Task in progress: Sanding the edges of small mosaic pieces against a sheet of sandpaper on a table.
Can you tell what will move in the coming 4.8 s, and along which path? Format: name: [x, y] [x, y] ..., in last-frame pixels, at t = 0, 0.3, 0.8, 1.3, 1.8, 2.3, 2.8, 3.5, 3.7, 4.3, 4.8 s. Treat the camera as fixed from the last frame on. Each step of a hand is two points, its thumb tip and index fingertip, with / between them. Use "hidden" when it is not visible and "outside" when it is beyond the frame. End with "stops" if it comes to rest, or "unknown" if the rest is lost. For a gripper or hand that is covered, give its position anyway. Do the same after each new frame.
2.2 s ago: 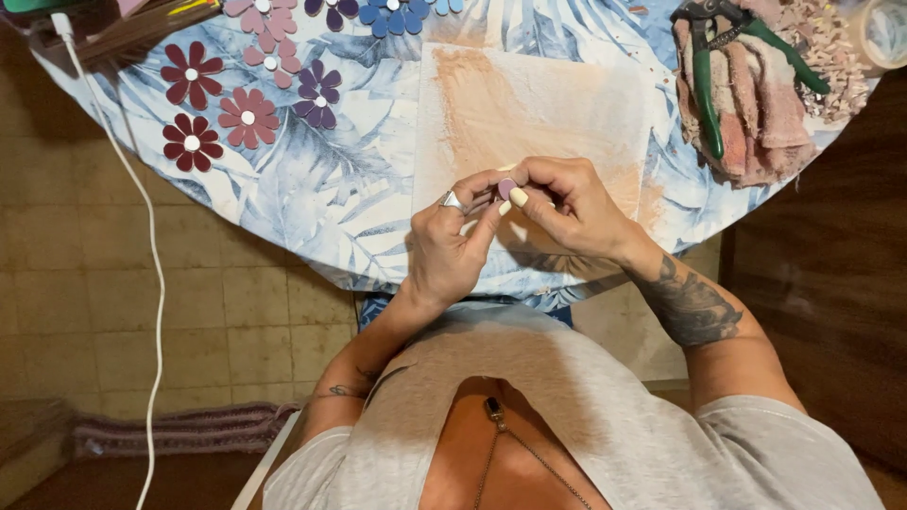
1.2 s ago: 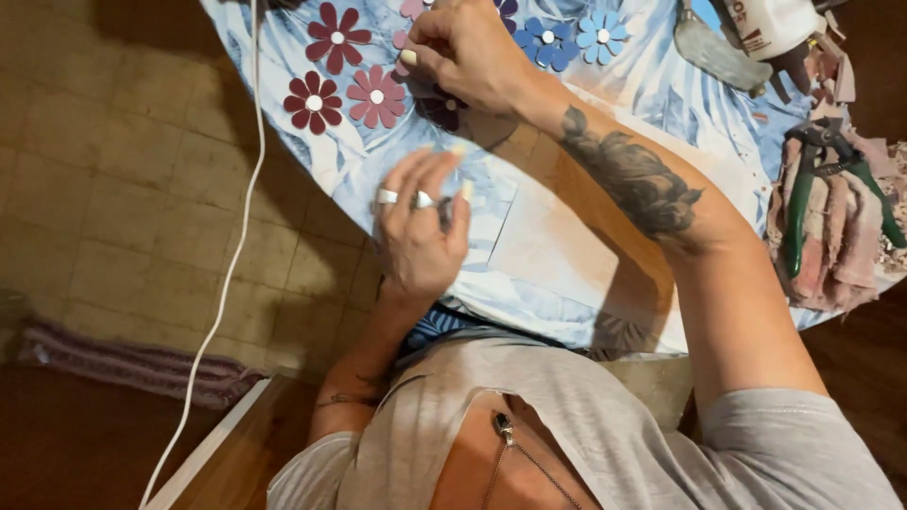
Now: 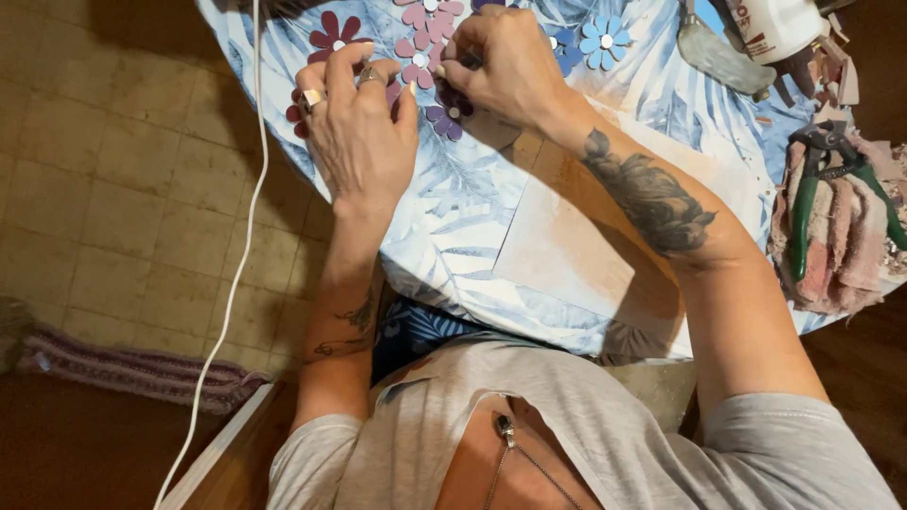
small purple petal-shaped mosaic piece: hidden hidden hidden hidden hidden hidden hidden [601, 202] [640, 213] [670, 225] [666, 240]
left hand: [407, 87]/[395, 77] [403, 87]/[391, 80] [412, 82]/[396, 70] [412, 81]/[395, 75] [411, 80]/[395, 66] [416, 85]/[396, 66] [423, 87]/[406, 60] [601, 201]/[581, 211] [640, 223]/[634, 217] [659, 234]/[654, 239] [658, 247]/[674, 229]
right hand: [448, 61]/[458, 62] [442, 67]/[460, 65] [445, 68]/[458, 63] [443, 69]/[455, 63] [444, 66]/[458, 64] [451, 62]/[463, 60] [455, 65]/[471, 65] [605, 207]/[614, 194] [640, 216]/[652, 202] [682, 226]/[662, 231] [677, 233]/[671, 254]

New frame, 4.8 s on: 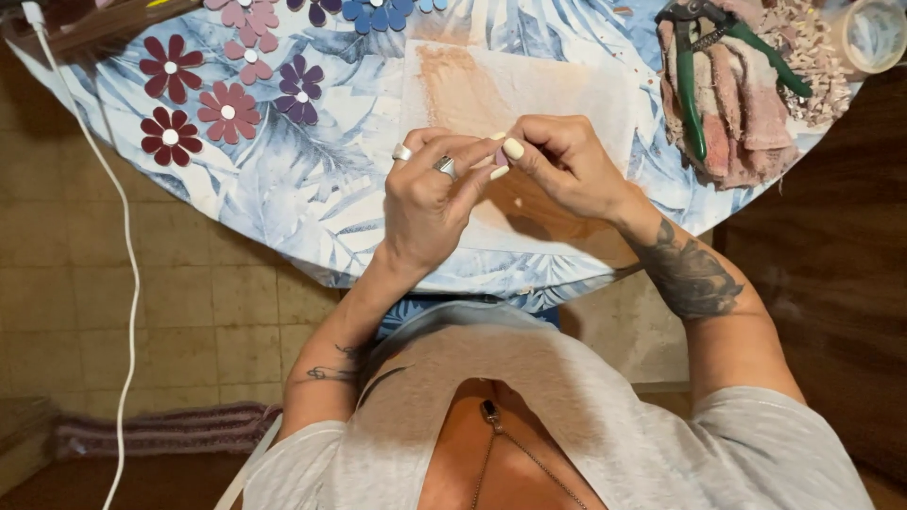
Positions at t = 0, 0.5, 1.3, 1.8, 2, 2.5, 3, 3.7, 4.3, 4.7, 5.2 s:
small purple petal-shaped mosaic piece: [500, 156] hidden hidden hidden hidden hidden hidden [516, 206] hidden hidden hidden
left hand: [494, 165]/[499, 142] [510, 261]/[508, 213] [513, 275]/[504, 214] [514, 283]/[504, 216] [518, 287]/[506, 216] [513, 279]/[497, 208] [495, 271]/[477, 205] [518, 225]/[522, 182] [501, 243]/[498, 195] [496, 265]/[478, 214] [496, 272]/[479, 215]
right hand: [504, 145]/[517, 169] [575, 219]/[577, 216] [568, 217]/[560, 218] [541, 219]/[548, 215] [598, 211]/[604, 191] [569, 222]/[587, 215] [417, 69]/[445, 78] [516, 201]/[523, 220] [541, 209]/[543, 209] [470, 165]/[482, 166] [576, 220]/[582, 216]

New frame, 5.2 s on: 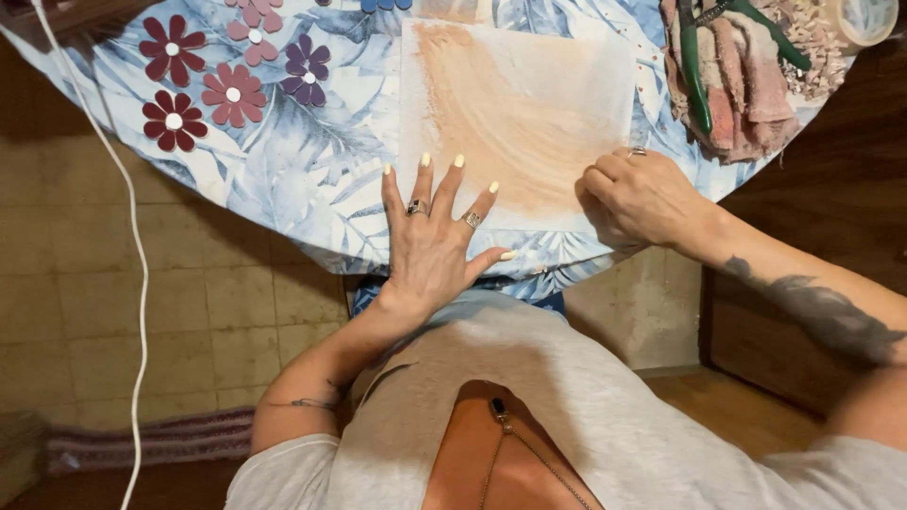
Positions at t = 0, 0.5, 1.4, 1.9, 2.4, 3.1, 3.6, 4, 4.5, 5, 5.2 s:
left hand: [514, 249]/[494, 192] [517, 254]/[493, 190] [500, 173]/[515, 150] [503, 226]/[503, 192] [501, 243]/[497, 196] [503, 252]/[497, 194] [512, 196]/[508, 153] [520, 175]/[523, 155] [521, 232]/[513, 189] [521, 242]/[511, 187] [523, 246]/[514, 189]
right hand: [589, 195]/[595, 192] [463, 117]/[473, 110] [519, 166]/[522, 182] [575, 189]/[585, 185] [447, 85]/[471, 98] [460, 110]/[484, 118] [533, 170]/[539, 179] [529, 163]/[533, 174] [525, 164]/[538, 164] [596, 176]/[603, 173] [533, 161]/[540, 162]

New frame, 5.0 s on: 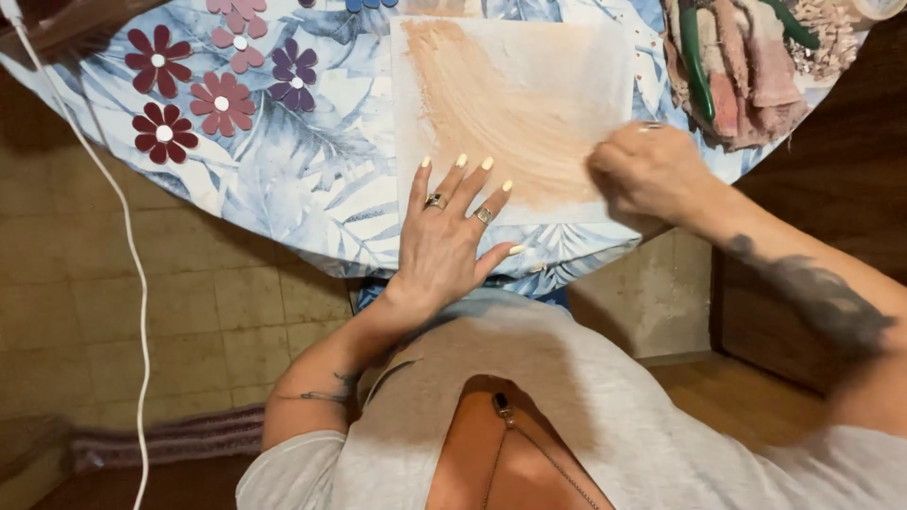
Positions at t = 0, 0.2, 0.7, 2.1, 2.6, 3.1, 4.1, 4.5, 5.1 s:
left hand: [519, 244]/[508, 188] [521, 248]/[511, 190] [519, 247]/[507, 190] [515, 172]/[518, 147] [516, 221]/[512, 177] [509, 241]/[503, 189] [514, 252]/[502, 194] [522, 196]/[523, 153] [532, 204]/[525, 167]
right hand: [596, 173]/[603, 169] [530, 160]/[537, 161] [590, 180]/[593, 181] [529, 143]/[531, 168] [574, 175]/[580, 172] [430, 61]/[455, 77] [583, 177]/[589, 171] [529, 167]/[533, 182] [550, 178]/[554, 186]

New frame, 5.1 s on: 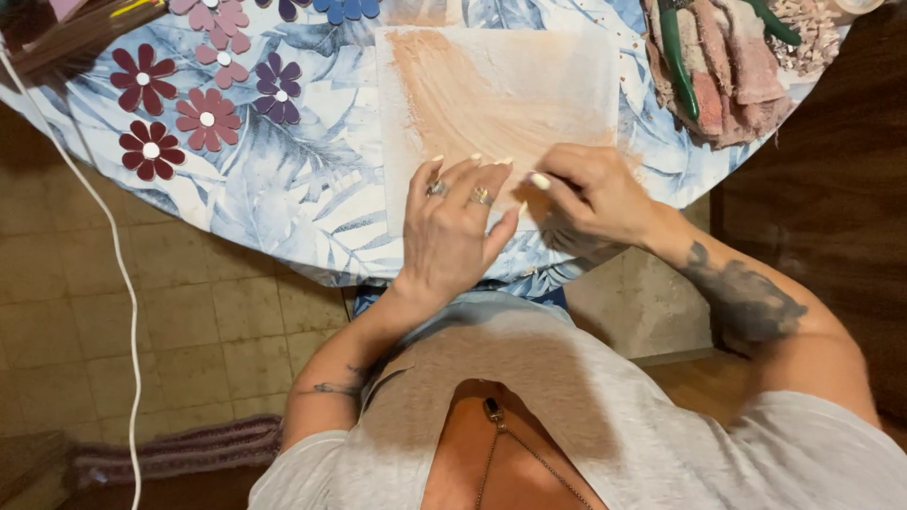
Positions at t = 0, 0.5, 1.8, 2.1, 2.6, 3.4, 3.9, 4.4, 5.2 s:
left hand: [518, 207]/[509, 171] [507, 249]/[499, 196] [516, 262]/[501, 199] [517, 260]/[500, 198] [514, 260]/[500, 197] [519, 269]/[499, 197] [511, 210]/[499, 151] [491, 188]/[502, 154] [491, 198]/[500, 166]
right hand: [535, 180]/[541, 188] [449, 60]/[457, 74] [562, 172]/[574, 186] [549, 176]/[552, 187] [424, 54]/[436, 62] [473, 126]/[482, 117] [507, 177]/[509, 204] [503, 169]/[505, 203] [507, 176]/[500, 199]

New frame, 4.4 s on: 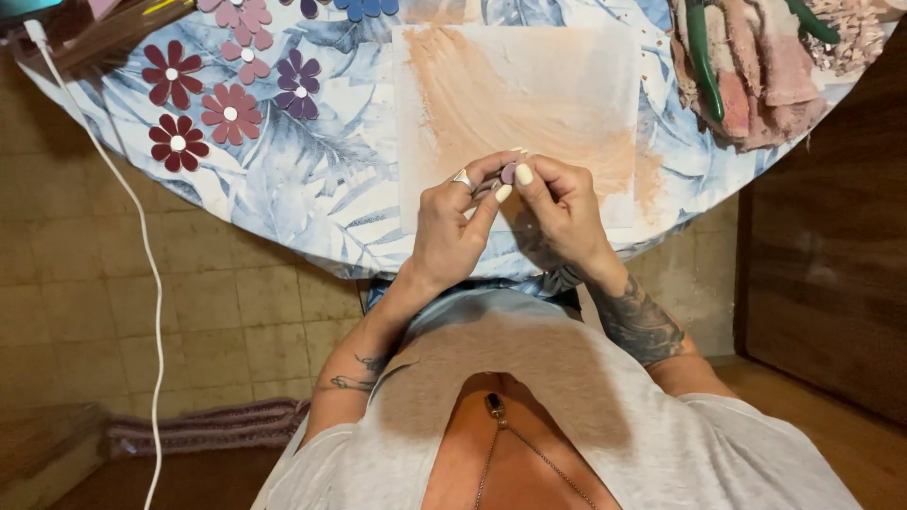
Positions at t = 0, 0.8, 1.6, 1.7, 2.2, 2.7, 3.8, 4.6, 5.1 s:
left hand: [503, 188]/[515, 154] [503, 198]/[513, 167] [497, 232]/[498, 192] [502, 230]/[498, 191] [492, 203]/[485, 150] [494, 182]/[511, 146] [490, 192]/[493, 174] [510, 221]/[497, 178] [513, 227]/[495, 179]
right hand: [516, 169]/[518, 203] [520, 176]/[513, 199] [465, 57]/[476, 65] [469, 110]/[498, 126] [518, 174]/[521, 181] [498, 168]/[503, 189] [503, 175]/[513, 197] [599, 129]/[600, 127] [569, 123]/[565, 122]

